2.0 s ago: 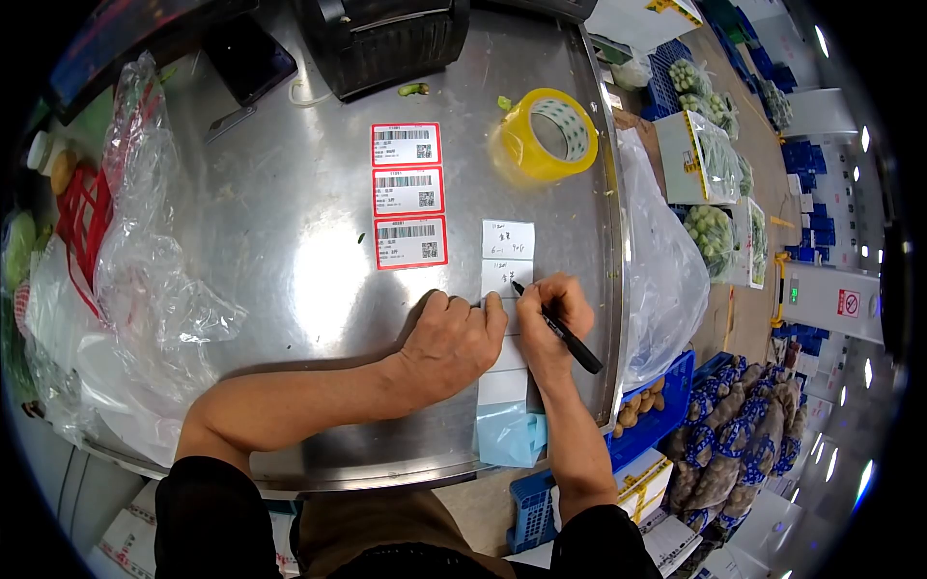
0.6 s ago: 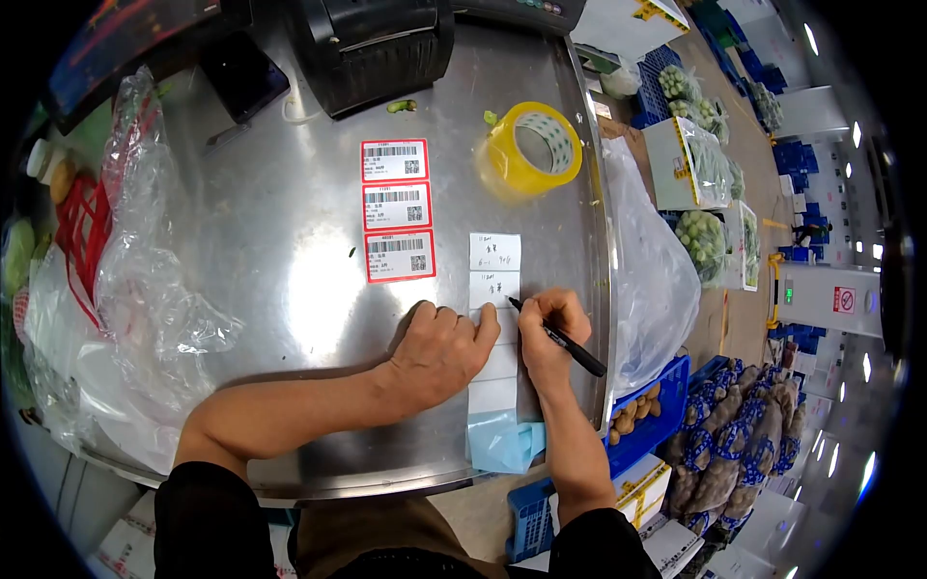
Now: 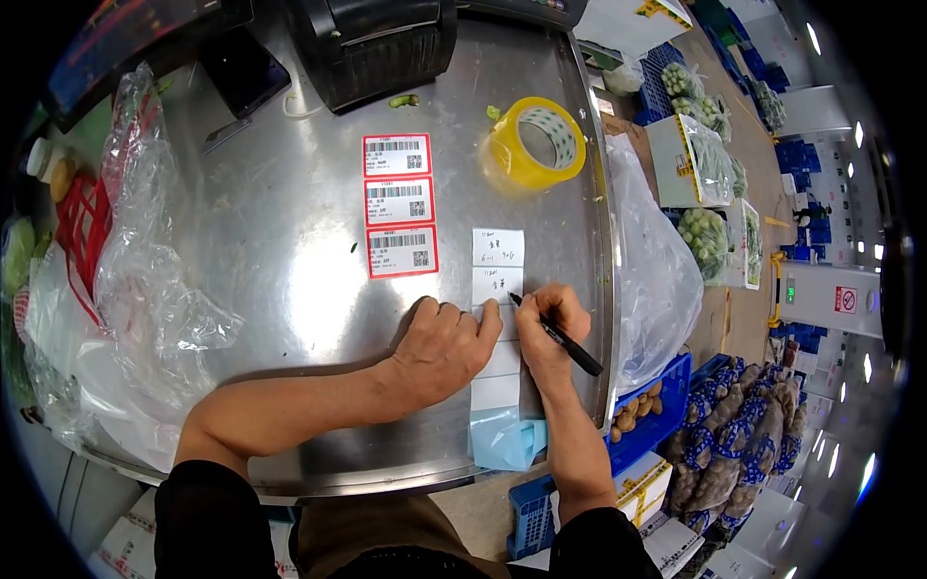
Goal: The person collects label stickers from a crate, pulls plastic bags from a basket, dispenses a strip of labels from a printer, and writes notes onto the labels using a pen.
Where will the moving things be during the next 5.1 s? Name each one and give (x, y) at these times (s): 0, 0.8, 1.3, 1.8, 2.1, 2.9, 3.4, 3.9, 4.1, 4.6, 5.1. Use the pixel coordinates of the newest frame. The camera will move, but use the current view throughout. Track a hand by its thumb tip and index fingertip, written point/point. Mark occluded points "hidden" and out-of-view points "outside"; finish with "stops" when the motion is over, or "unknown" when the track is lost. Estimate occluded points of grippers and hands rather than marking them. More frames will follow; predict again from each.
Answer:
black marker pen: (558, 334) (563, 334) (567, 335) (565, 340) (567, 337) (534, 346) (530, 349) (535, 348) (541, 350) (541, 363) (534, 362)
left hand: (472, 334)/(486, 309) (472, 335)/(485, 308) (470, 335)/(484, 308) (470, 331)/(486, 306) (470, 334)/(485, 307) (464, 362)/(474, 334) (467, 366)/(475, 334) (463, 363)/(477, 331) (464, 365)/(479, 330) (460, 393)/(482, 361) (458, 387)/(478, 347)
right hand: (528, 296)/(542, 309) (531, 297)/(546, 309) (537, 299)/(552, 311) (534, 303)/(548, 313) (539, 300)/(550, 310) (502, 310)/(517, 320) (499, 311)/(513, 322) (506, 311)/(517, 322) (513, 310)/(524, 322) (513, 330)/(524, 338) (503, 326)/(516, 334)

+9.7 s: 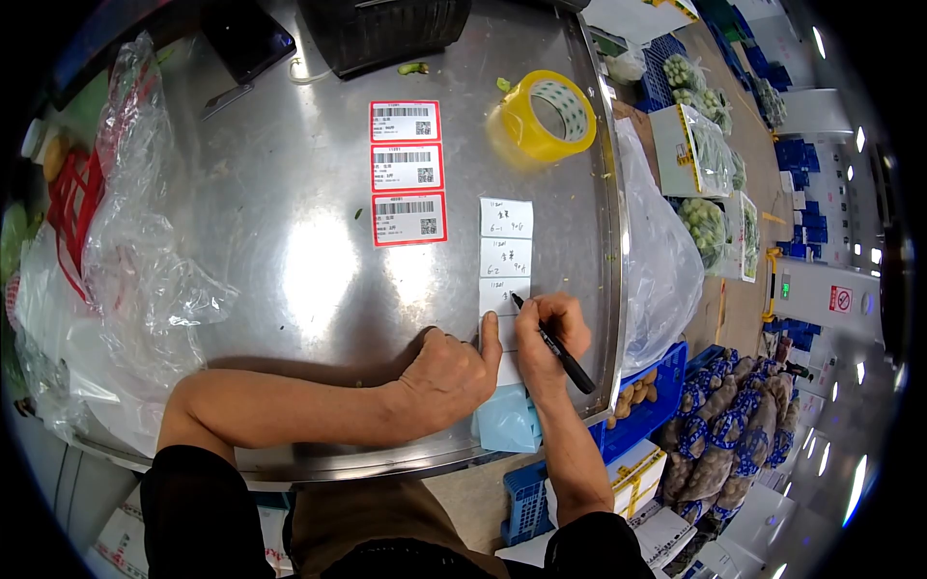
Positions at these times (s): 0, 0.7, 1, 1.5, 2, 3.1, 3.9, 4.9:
black marker pen: (553, 343) (555, 346) (554, 347) (556, 349) (576, 342) (566, 349) stops
right hand: (531, 302)/(541, 315) (531, 305)/(542, 317) (531, 303)/(542, 318) (532, 307)/(543, 319) (545, 304)/(558, 317) (543, 310)/(554, 322) (543, 309)/(557, 324) (548, 312)/(562, 325)

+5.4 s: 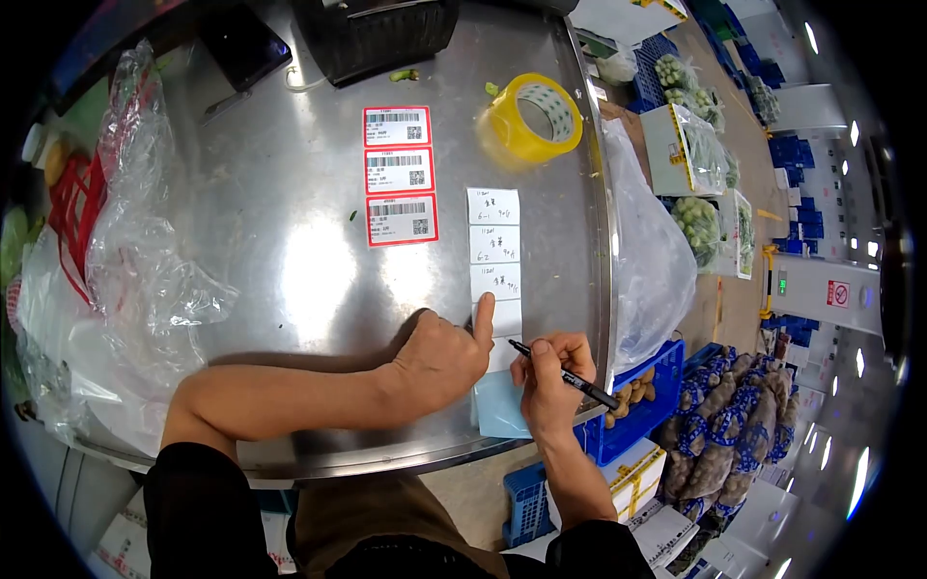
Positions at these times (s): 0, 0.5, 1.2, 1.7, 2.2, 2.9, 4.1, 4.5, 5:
black marker pen: (565, 375) (544, 337) (538, 338) (539, 336) (572, 335) (537, 332) (539, 331) (541, 331) (551, 339)
white label strip with blue backing: (500, 313) (498, 311) (494, 310) (495, 310) (495, 294) stops
left hand: (461, 352)/(485, 301) (465, 373)/(487, 340) (466, 374)/(484, 340) (465, 372)/(485, 340) (477, 349)/(482, 316) (466, 354)/(482, 323) stops
right hand: (536, 341)/(548, 353) (511, 304)/(526, 311) (506, 303)/(520, 310) (512, 301)/(524, 310) (539, 306)/(552, 314) (505, 293)/(519, 304) (513, 296)/(527, 305) (516, 294)/(529, 305) (522, 303)/(537, 314)

